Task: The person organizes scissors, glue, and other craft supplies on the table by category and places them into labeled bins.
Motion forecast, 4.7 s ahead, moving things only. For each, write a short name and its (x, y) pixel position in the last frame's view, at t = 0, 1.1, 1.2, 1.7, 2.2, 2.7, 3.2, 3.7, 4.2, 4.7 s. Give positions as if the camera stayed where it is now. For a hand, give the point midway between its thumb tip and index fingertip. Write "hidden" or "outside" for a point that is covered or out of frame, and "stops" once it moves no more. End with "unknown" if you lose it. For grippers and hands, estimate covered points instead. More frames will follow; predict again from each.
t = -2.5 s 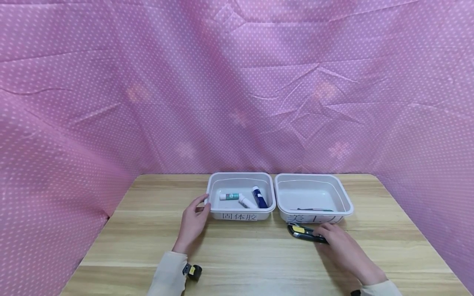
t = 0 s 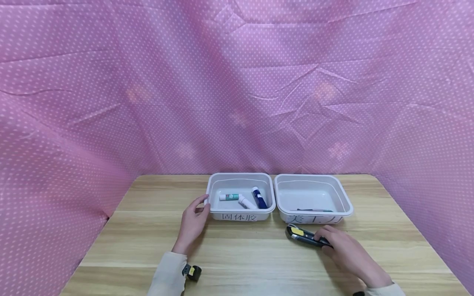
black and yellow utility knife: (307, 237) (307, 232) (307, 231) (306, 227) (306, 220) (304, 213) (304, 208) (305, 204) stops
right hand: (315, 244) (314, 240) (314, 239) (314, 235) (314, 228) (312, 221) (313, 214) (312, 211) (313, 207) (315, 205)

